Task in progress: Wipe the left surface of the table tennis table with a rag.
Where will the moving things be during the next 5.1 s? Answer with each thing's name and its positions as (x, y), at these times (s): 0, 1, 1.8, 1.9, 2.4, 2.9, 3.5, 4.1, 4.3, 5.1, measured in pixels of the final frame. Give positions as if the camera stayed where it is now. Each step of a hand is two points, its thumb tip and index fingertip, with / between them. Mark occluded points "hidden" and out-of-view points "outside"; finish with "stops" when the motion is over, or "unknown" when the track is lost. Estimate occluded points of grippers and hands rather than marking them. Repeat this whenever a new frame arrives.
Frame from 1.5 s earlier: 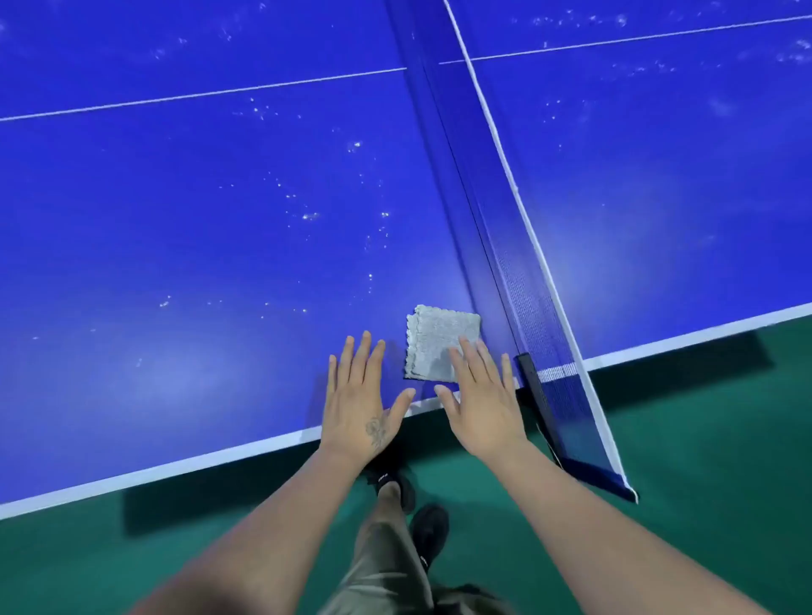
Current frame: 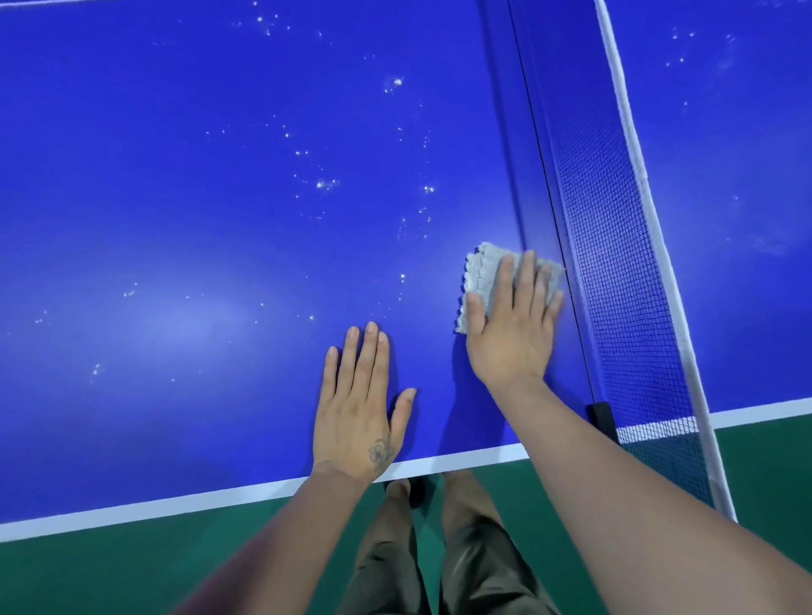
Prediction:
light blue-grey folded rag: (507, 294) (473, 237) (516, 211) (497, 190) (468, 231) (480, 135) (484, 219) (446, 145) (460, 181) (421, 82)
left hand: (403, 387)/(374, 336) (374, 239)/(356, 200) (381, 208)/(372, 177) (374, 212)/(372, 178) (368, 214)/(367, 176) (368, 215)/(366, 177) (371, 196)/(361, 159) (364, 102)/(337, 71) (366, 95)/(336, 68) (359, 105)/(339, 67)
right hand: (478, 294)/(517, 262) (442, 240)/(474, 202) (485, 213)/(516, 176) (465, 189)/(498, 157) (449, 241)/(457, 199) (450, 128)/(474, 97) (461, 225)/(469, 186) (415, 149)/(428, 109) (433, 189)/(444, 148) (392, 71)/(404, 42)

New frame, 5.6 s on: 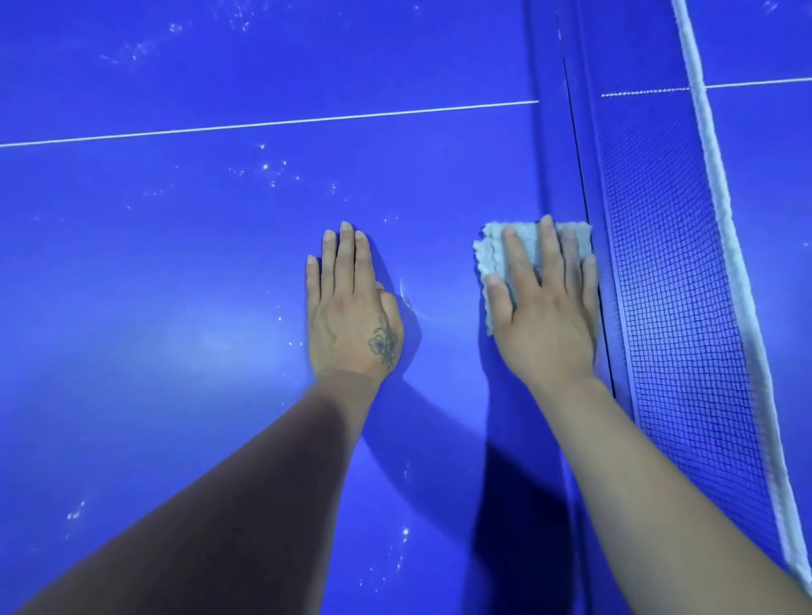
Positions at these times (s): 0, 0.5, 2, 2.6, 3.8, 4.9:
light blue-grey folded rag: (535, 278) (454, 230) (406, 216) (406, 216) (362, 155) (405, 198)
left hand: (371, 288)/(351, 236) (369, 289)/(350, 237) (366, 288)/(347, 235) (370, 286)/(355, 233) (403, 130)/(383, 94) (440, 189)/(429, 143)
right hand: (500, 277)/(519, 228) (415, 238)/(428, 191) (498, 191)/(502, 167) (500, 214)/(511, 178) stops

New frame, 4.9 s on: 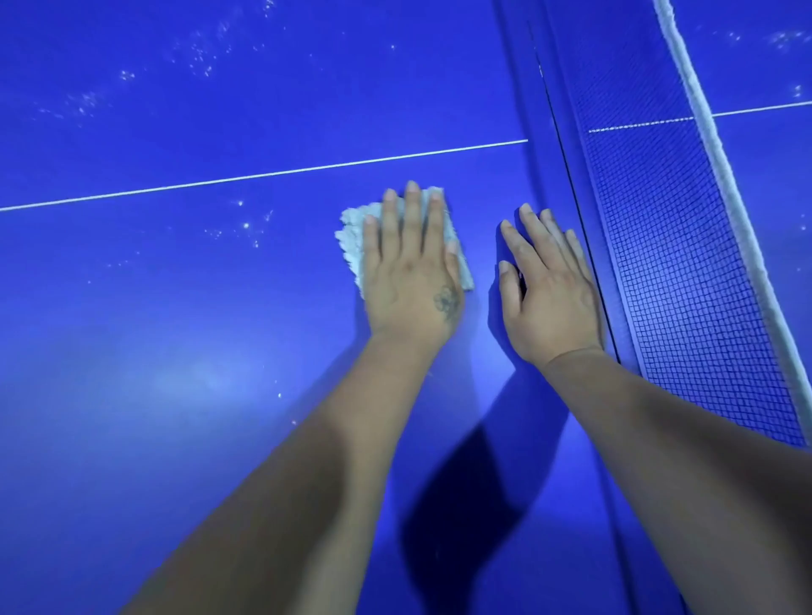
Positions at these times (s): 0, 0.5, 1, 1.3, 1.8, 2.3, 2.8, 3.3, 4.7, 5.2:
light blue-grey folded rag: (405, 249) (340, 354) (452, 375) (390, 444) (427, 364) (371, 473) (419, 389) (366, 531) (421, 566) outside
left hand: (445, 240)/(427, 191) (376, 352)/(362, 299) (497, 376)/(482, 319) (430, 450)/(413, 392) (470, 364)/(447, 308) (414, 478)/(397, 419) (463, 387)/(441, 331) (407, 535)/(386, 476) (473, 581)/(447, 514) outside
right hand: (511, 259)/(512, 220) (519, 251)/(513, 209) (529, 276)/(534, 239) (531, 424)/(535, 373) (543, 435)/(541, 381) (551, 439)/(541, 382) (550, 440)/(540, 380) (550, 439)/(543, 383) (532, 475)/(546, 412) outside/(483, 551)

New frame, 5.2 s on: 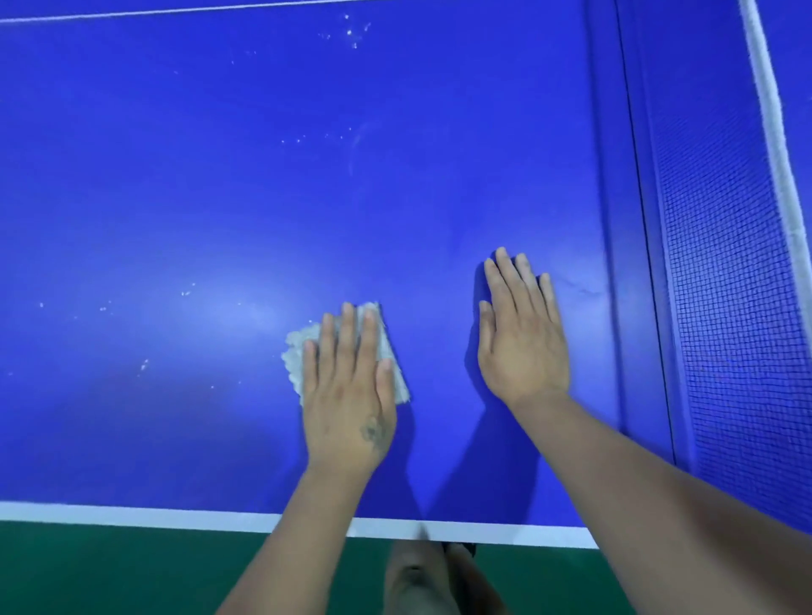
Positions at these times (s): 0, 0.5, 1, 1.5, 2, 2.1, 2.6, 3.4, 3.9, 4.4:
light blue-grey folded rag: (345, 363) (411, 360) (300, 413) (374, 303) (295, 312) (280, 274) (346, 229) (297, 154) (321, 230) (298, 140)
left hand: (377, 360)/(362, 314) (446, 358)/(429, 308) (330, 405)/(307, 361) (408, 298)/(394, 252) (326, 315)/(316, 270) (310, 273)/(297, 232) (378, 231)/(374, 185) (326, 145)/(308, 109) (352, 237)/(355, 191) (326, 130)/(306, 97)
right hand: (493, 301)/(500, 262) (500, 299)/(497, 264) (481, 300)/(496, 265) (480, 301)/(494, 267) (453, 264)/(471, 234) (430, 243)/(454, 208) (426, 230)/(451, 193) (440, 232)/(453, 194) (438, 234)/(452, 195) (447, 143)/(472, 106)

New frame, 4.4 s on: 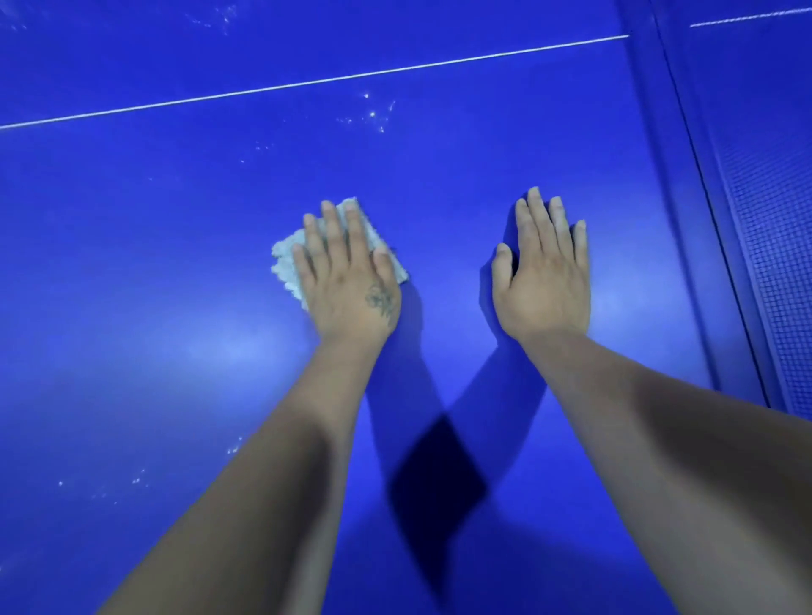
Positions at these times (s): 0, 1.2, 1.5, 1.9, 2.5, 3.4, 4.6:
light blue-grey folded rag: (339, 257) (396, 187) (422, 252) (327, 202) (414, 190) (440, 155) (314, 236)
left hand: (372, 247)/(340, 206) (435, 180)/(416, 136) (460, 255)/(451, 204) (358, 189)/(320, 158) (447, 188)/(440, 143) (474, 154)/(474, 112) (346, 237)/(335, 188)
right hand: (510, 246)/(532, 200) (510, 245)/(533, 202) (511, 245)/(530, 203) (486, 183)/(508, 143) (498, 175)/(508, 144) (509, 187)/(517, 145) (406, 193)/(419, 155)

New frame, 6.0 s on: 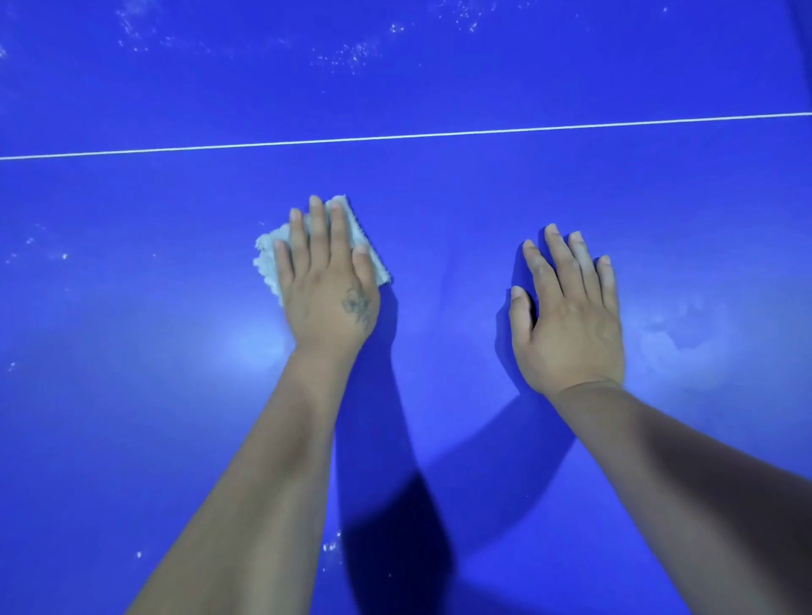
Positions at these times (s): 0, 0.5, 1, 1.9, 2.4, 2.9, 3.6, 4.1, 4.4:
light blue-grey folded rag: (322, 256) (394, 404) (355, 321) (347, 375) (321, 540) (357, 423) (301, 475) outside outside
left hand: (352, 247)/(329, 207) (432, 406)/(424, 348) (392, 317)/(371, 269) (386, 375)/(367, 321) (364, 542)/(356, 479) (399, 424)/(381, 366) (337, 472)/(312, 413) outside outside/(288, 584)
right hand: (527, 287)/(541, 241) (521, 290)/(538, 245) (498, 391)/(509, 333) (495, 446)/(504, 389) (503, 442)/(510, 387) (496, 444)/(503, 390) (487, 512)/(502, 455) outside/(505, 555) outside/(509, 556)

